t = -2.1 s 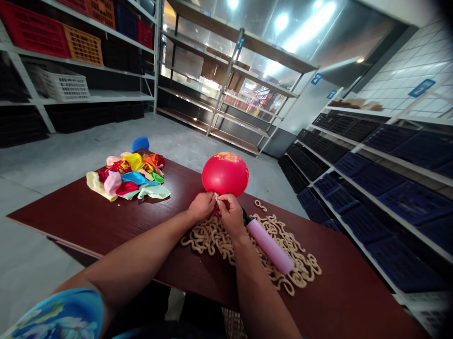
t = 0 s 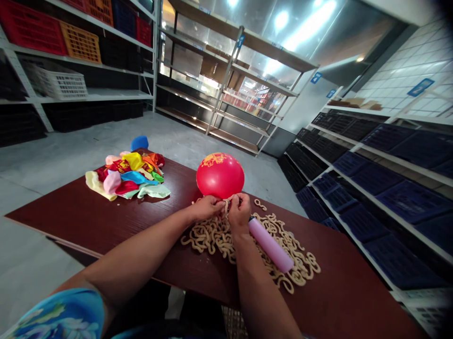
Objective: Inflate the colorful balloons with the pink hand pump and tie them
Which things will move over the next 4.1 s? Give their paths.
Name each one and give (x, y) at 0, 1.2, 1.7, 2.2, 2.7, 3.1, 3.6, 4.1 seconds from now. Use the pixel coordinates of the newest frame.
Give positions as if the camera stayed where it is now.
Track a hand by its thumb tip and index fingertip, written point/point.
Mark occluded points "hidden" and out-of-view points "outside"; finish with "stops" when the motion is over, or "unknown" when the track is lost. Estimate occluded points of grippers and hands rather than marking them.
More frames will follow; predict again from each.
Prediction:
pale green balloon: (154, 191) (154, 191) (181, 190) (209, 188) (221, 193) (220, 184) (188, 183) (188, 183)
pink hand pump: (268, 242) (268, 242) (268, 242) (268, 242) (268, 242) (268, 242) (258, 237) (249, 235)
left hand: (227, 203)/(222, 212) (202, 186)/(201, 184) (166, 193)/(165, 194) (210, 185)/(209, 181) (209, 183)/(214, 189) (224, 198)/(225, 202) (201, 180)/(202, 176) (200, 181)/(200, 177)
right hand: (236, 196)/(235, 197) (221, 201)/(219, 195) (224, 200)/(220, 197) (216, 202)/(213, 197) (227, 195)/(224, 199) (217, 203)/(218, 191) (250, 216)/(254, 206) (253, 254)/(258, 235)

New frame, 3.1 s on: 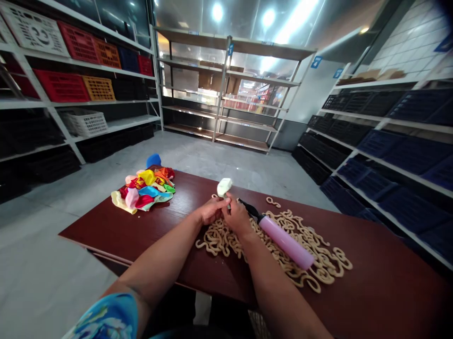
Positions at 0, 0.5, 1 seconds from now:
pale green balloon: (224, 186) (196, 189) (196, 190)
pink hand pump: (283, 239) (272, 235) (263, 234)
left hand: (230, 199)/(232, 203) (208, 185)/(208, 181) (207, 186)/(206, 183)
right hand: (225, 205)/(225, 194) (258, 214)/(263, 204) (268, 252)/(270, 232)

